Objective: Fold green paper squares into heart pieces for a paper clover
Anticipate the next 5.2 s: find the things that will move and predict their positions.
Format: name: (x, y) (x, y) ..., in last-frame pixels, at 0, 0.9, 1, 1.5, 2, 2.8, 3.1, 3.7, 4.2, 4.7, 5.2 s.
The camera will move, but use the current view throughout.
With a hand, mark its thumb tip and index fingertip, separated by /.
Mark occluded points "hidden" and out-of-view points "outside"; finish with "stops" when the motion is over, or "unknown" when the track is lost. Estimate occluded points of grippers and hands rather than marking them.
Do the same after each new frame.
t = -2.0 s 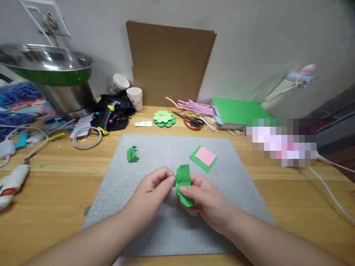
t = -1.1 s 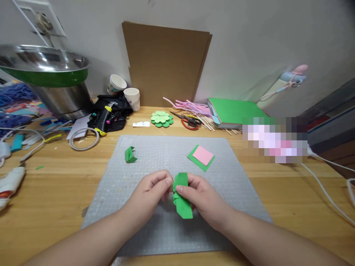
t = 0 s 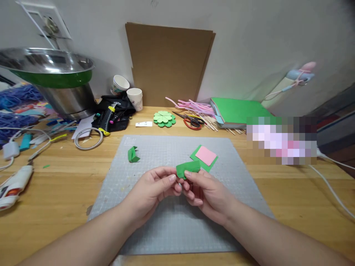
green paper folded into a heart: (188, 170) (187, 173) (186, 174) (186, 175) (188, 177) (186, 179) (186, 180) (184, 178) (183, 179) (184, 181) (188, 177)
left hand: (179, 178)/(180, 176) (185, 183)/(177, 186) (185, 182)/(176, 186) (185, 182)/(175, 187) (185, 182)/(178, 180) (181, 179)/(171, 175) (180, 182)/(173, 180) (181, 180)/(172, 182) (181, 181)/(170, 182) (182, 182)/(168, 182) (188, 182)/(176, 186)
right hand: (183, 172)/(182, 184) (179, 178)/(181, 186) (180, 179)/(180, 187) (182, 179)/(182, 187) (179, 184)/(184, 189) (179, 185)/(182, 191) (179, 185)/(184, 193) (179, 178)/(180, 190) (179, 181)/(179, 191) (174, 186)/(178, 194) (179, 180)/(180, 187)

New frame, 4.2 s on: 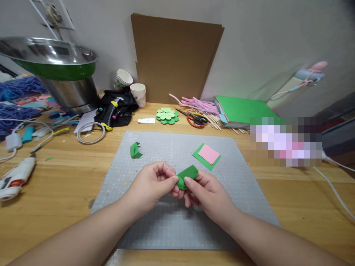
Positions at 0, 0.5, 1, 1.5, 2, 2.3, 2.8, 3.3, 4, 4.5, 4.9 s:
green paper folded into a heart: (187, 176) (188, 178) (192, 174) (191, 176) (190, 175) (190, 181) (191, 182) (186, 187) (183, 181) (184, 181) (184, 186)
left hand: (185, 177)/(173, 179) (186, 179)/(171, 178) (192, 180)/(180, 182) (185, 181)/(182, 187) (182, 177)/(179, 186) (181, 180)/(177, 189) (189, 188)/(186, 202) (180, 195)/(170, 202) (182, 173)/(178, 181) (182, 179)/(178, 182) (177, 182)/(176, 187)
right hand: (183, 178)/(183, 188) (178, 183)/(181, 190) (183, 177)/(184, 184) (183, 178)/(184, 187) (182, 178)/(184, 187) (182, 183)/(186, 189) (182, 183)/(188, 191) (181, 185)/(186, 188) (187, 169)/(191, 179) (181, 178)/(186, 183) (180, 183)/(187, 188)

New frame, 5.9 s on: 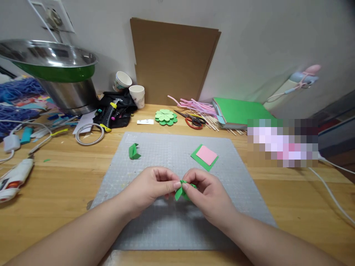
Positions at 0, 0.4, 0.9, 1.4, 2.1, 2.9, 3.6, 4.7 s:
green paper folded into a heart: (182, 191) (184, 193) (182, 192) (184, 189) (184, 178) (180, 187) (177, 183) (177, 185)
left hand: (185, 186)/(180, 187) (184, 186)/(178, 188) (184, 185)/(178, 186) (182, 179)/(177, 187) (183, 182)/(178, 185) (181, 190)/(175, 193) (177, 178)/(173, 174) (175, 181)/(174, 186)
right hand: (181, 184)/(186, 189) (184, 181)/(186, 191) (180, 186)/(186, 189) (181, 180)/(187, 186) (187, 177)/(192, 183) (178, 185)/(184, 189) (179, 181)/(181, 186) (179, 185)/(175, 188)

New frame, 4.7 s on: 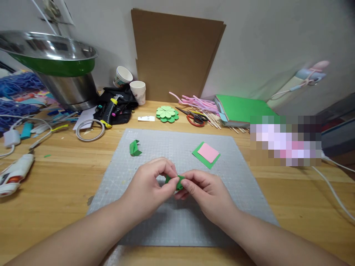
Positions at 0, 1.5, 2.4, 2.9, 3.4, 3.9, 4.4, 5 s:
green paper folded into a heart: (178, 183) (178, 191) (182, 191) (183, 182) (179, 178) (180, 182) (181, 187) (180, 180)
left hand: (176, 178)/(175, 183) (181, 182)/(168, 174) (182, 182)/(182, 177) (177, 182)/(180, 186) (185, 183)/(174, 185) (175, 184)/(182, 188) (176, 187)/(184, 190) (175, 183)/(179, 187)
right hand: (180, 182)/(176, 185) (181, 182)/(185, 190) (181, 185)/(186, 191) (185, 175)/(185, 193) (182, 180)/(184, 179) (186, 186)/(186, 183) (194, 184)/(190, 194) (192, 178)/(192, 184)

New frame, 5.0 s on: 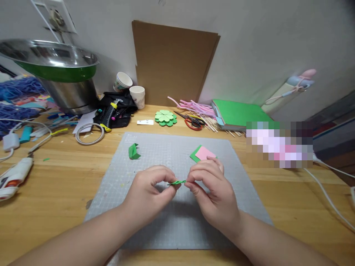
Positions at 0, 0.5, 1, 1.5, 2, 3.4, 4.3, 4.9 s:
green paper folded into a heart: (177, 183) (176, 184) (175, 180) (182, 168) (180, 170) stops
green origami heart piece: (134, 151) (134, 151) (134, 151) (133, 152) (170, 168) (187, 202) (184, 184) (184, 187)
left hand: (173, 186)/(177, 190) (181, 188)/(172, 190) (177, 185)/(174, 194) (136, 148)/(124, 155) (172, 175)/(171, 166) (174, 207)/(186, 206) (171, 183)/(178, 189) (179, 183)/(180, 189)
right hand: (189, 180)/(188, 186) (178, 184)/(181, 190) (180, 182)/(180, 187) (186, 168)/(187, 170) (190, 166)/(184, 163) (199, 203)/(187, 206) (182, 185)/(180, 190) (181, 188)/(178, 194)

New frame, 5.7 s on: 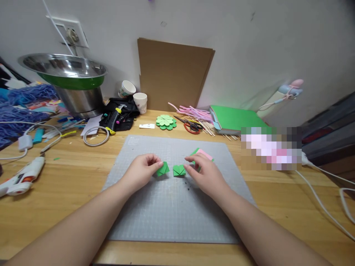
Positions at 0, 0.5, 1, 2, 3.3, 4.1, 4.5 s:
green paper folded into a heart: (179, 171) (179, 169) (171, 172) (150, 146) stops
green origami heart piece: (163, 169) (169, 172) (168, 176) (160, 134) stops
pink paper squares: (204, 154) (204, 154) (204, 154) (196, 161) (200, 154) stops
flat green paper squares: (196, 151) (196, 151) (196, 151) (195, 165) (178, 167) (174, 171) (170, 159)
left hand: (165, 162)/(161, 167) (172, 165)/(167, 169) (173, 166)/(169, 170) (186, 161)/(184, 165) (172, 169)/(166, 175) (173, 172)/(168, 177) (163, 162)/(156, 168)
right hand: (185, 166)/(184, 161) (180, 170)/(182, 172) (189, 167)/(185, 158) (190, 164)/(188, 153) (183, 167)/(187, 173) (178, 174)/(179, 186) (197, 152)/(196, 159)

